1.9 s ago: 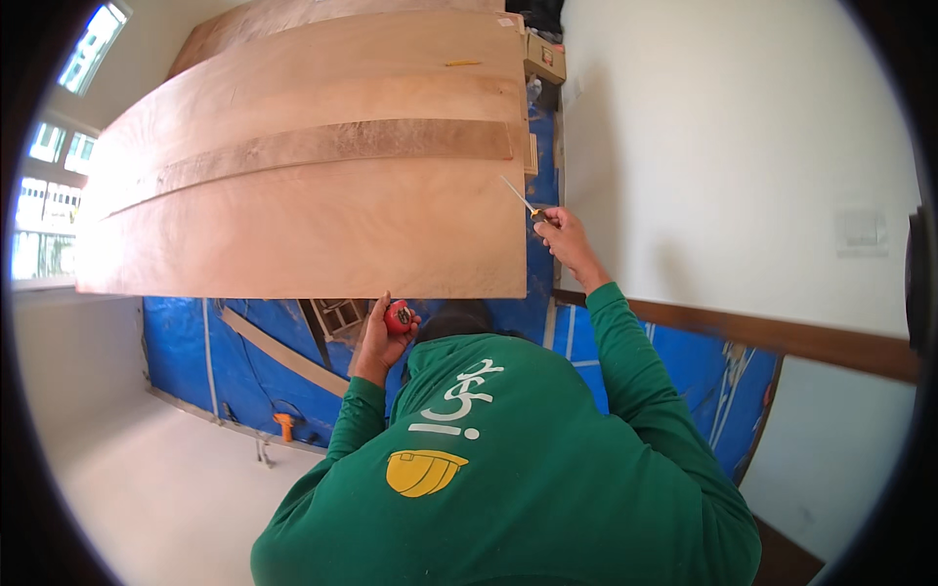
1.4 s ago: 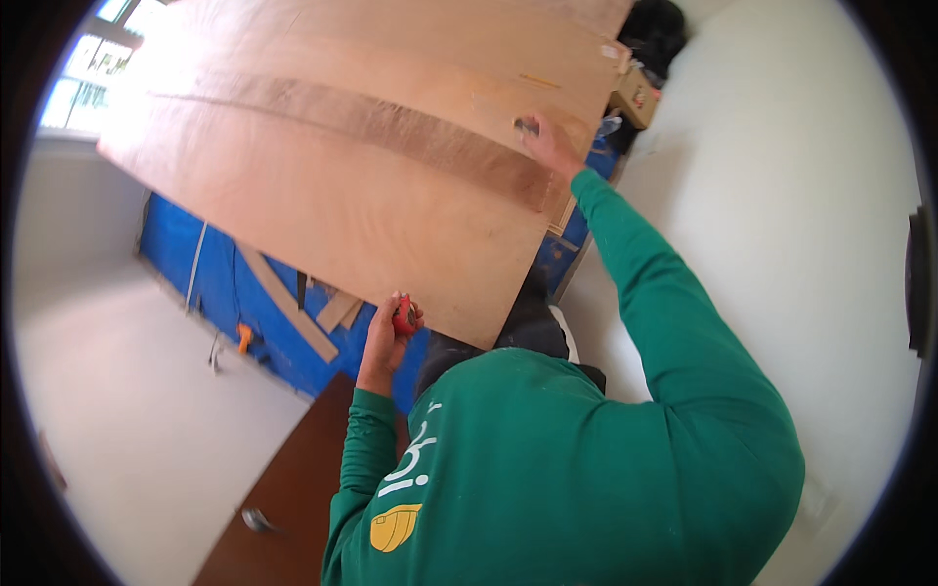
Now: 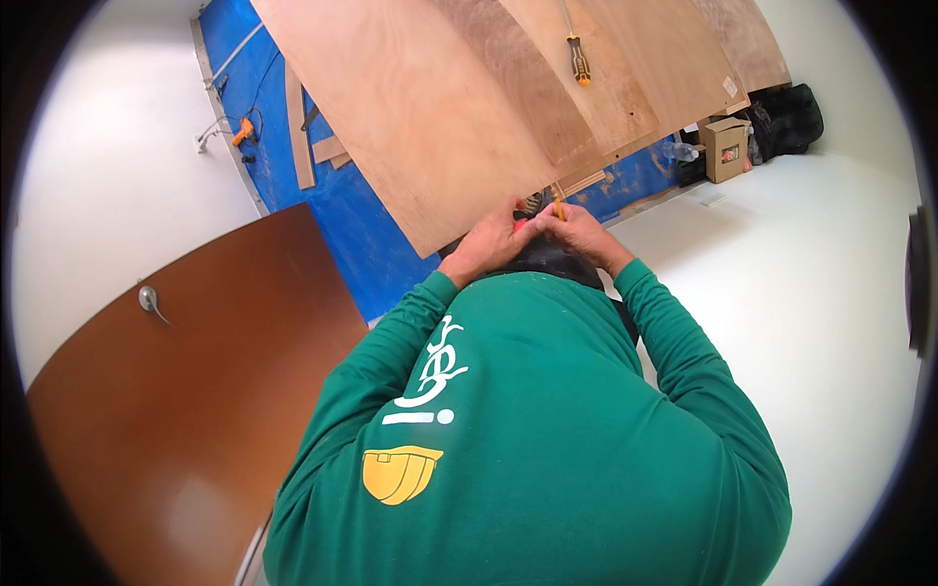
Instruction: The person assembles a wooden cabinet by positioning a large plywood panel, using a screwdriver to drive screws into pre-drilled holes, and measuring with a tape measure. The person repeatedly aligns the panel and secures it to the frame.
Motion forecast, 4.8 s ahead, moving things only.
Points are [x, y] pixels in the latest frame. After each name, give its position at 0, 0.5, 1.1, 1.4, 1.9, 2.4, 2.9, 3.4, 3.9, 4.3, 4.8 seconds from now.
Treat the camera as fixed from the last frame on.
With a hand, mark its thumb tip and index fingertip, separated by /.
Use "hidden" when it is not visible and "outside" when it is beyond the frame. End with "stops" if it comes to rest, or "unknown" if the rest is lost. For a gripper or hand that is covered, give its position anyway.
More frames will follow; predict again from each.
red tape measure: [523, 226] [494, 213] [498, 211] [500, 211] [504, 209] [505, 208] [513, 205] [516, 205] [518, 194] [527, 193] [537, 212]
yellow pencil: [558, 207] [582, 177] [584, 171] [579, 177] [577, 178] [577, 176] [582, 175] [577, 175] [572, 172] [578, 170] [566, 196]
left hand: [538, 228]/[518, 207] [488, 213]/[482, 217] [490, 212]/[482, 217] [494, 212]/[483, 218] [499, 210]/[487, 216] [502, 207]/[489, 213] [507, 205]/[502, 208] [511, 205]/[500, 207] [516, 196]/[509, 195] [520, 202]/[517, 198] [533, 185]/[533, 188]
right hand: [541, 214]/[547, 224] [567, 179]/[569, 193] [563, 178]/[566, 183] [559, 186]/[561, 187] [558, 187]/[560, 186] [558, 188]/[560, 186] [563, 184]/[564, 183] [559, 186]/[565, 183] [555, 179]/[562, 177] [560, 176]/[564, 175] [550, 204]/[547, 210]

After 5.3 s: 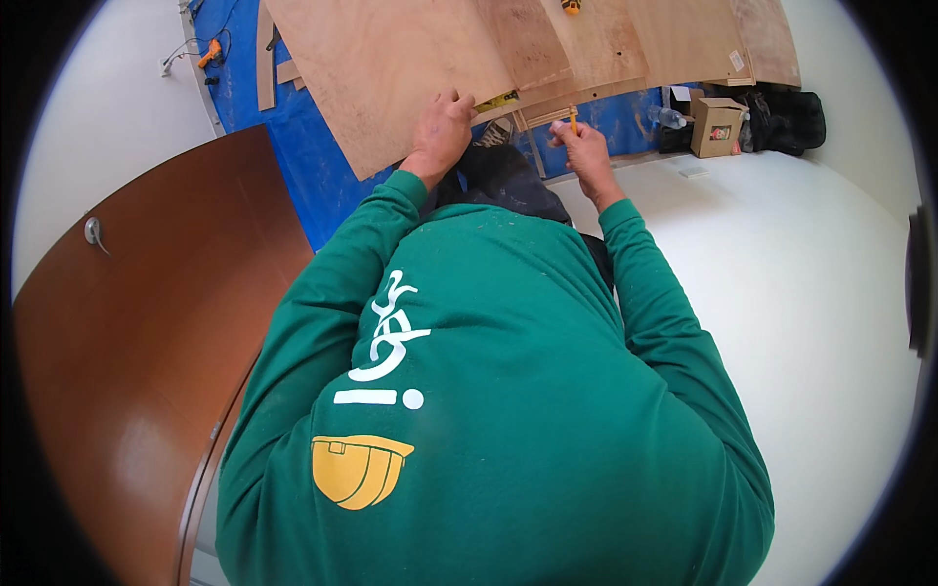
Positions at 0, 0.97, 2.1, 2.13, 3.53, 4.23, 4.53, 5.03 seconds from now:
yellow pencil: [573, 122] [575, 91] [592, 122] [592, 123] [566, 98] [572, 85] [571, 84] [586, 88]
right hand: [555, 123]/[553, 135] [564, 92]/[555, 105] [582, 114]/[575, 128] [582, 114]/[576, 128] [557, 94]/[560, 109] [563, 79]/[562, 96] [561, 84]/[561, 96] [565, 88]/[563, 94]

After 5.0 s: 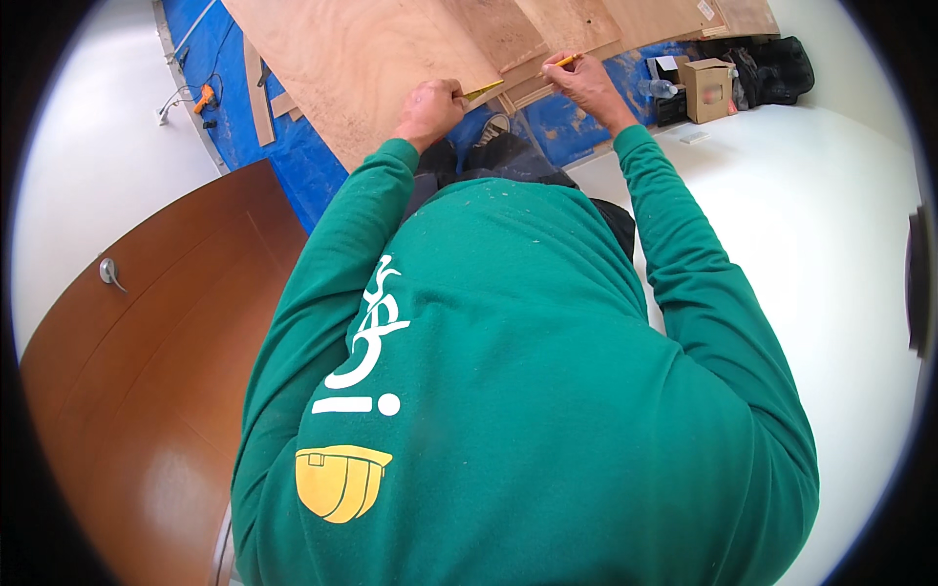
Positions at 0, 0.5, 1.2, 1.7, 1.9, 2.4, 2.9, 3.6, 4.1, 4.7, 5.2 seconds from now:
red tape measure: [466, 97] [465, 97] [464, 97] [465, 96] [465, 97] [466, 98] [463, 97] [466, 98] [381, 196] [266, 227] [223, 172]
yellow pencil: [564, 62] [548, 62] [539, 72] [522, 75] [521, 74] [519, 76] [519, 75] [520, 75] [575, 84] [392, 33] [419, 20]
left hand: [461, 102]/[458, 99] [461, 102]/[458, 100] [461, 102]/[458, 100] [461, 102]/[458, 100] [461, 102]/[458, 100] [460, 103]/[458, 101] [460, 103]/[458, 101] [461, 100]/[456, 99] [392, 176]/[392, 184] [261, 204]/[266, 205] [223, 151]/[227, 154]
right hand: [544, 65]/[543, 72] [531, 67]/[533, 71] [525, 73]/[526, 75] [511, 76]/[509, 76] [510, 77]/[508, 76] [512, 77]/[510, 75] [512, 74]/[508, 73] [510, 75]/[509, 75] [559, 79]/[556, 80] [375, 42]/[390, 24] [391, 25]/[416, 17]

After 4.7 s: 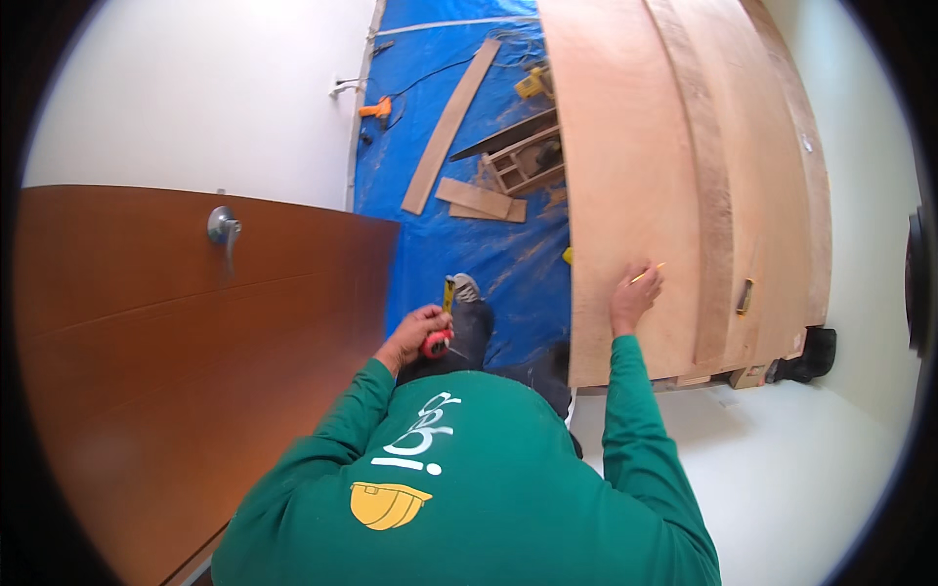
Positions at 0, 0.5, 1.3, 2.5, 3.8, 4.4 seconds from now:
red tape measure: [437, 340] [407, 237] [357, 86] hidden outside outside
yellow pencil: [646, 272] [663, 273] [623, 102] outside outside outside
left hand: [447, 317]/[449, 319] [421, 219]/[421, 224] [367, 73]/[367, 77] [396, 9]/[394, 13] outside outside
right hand: [631, 267]/[648, 261] [644, 259]/[659, 264] [604, 93]/[621, 97] outside outside outside

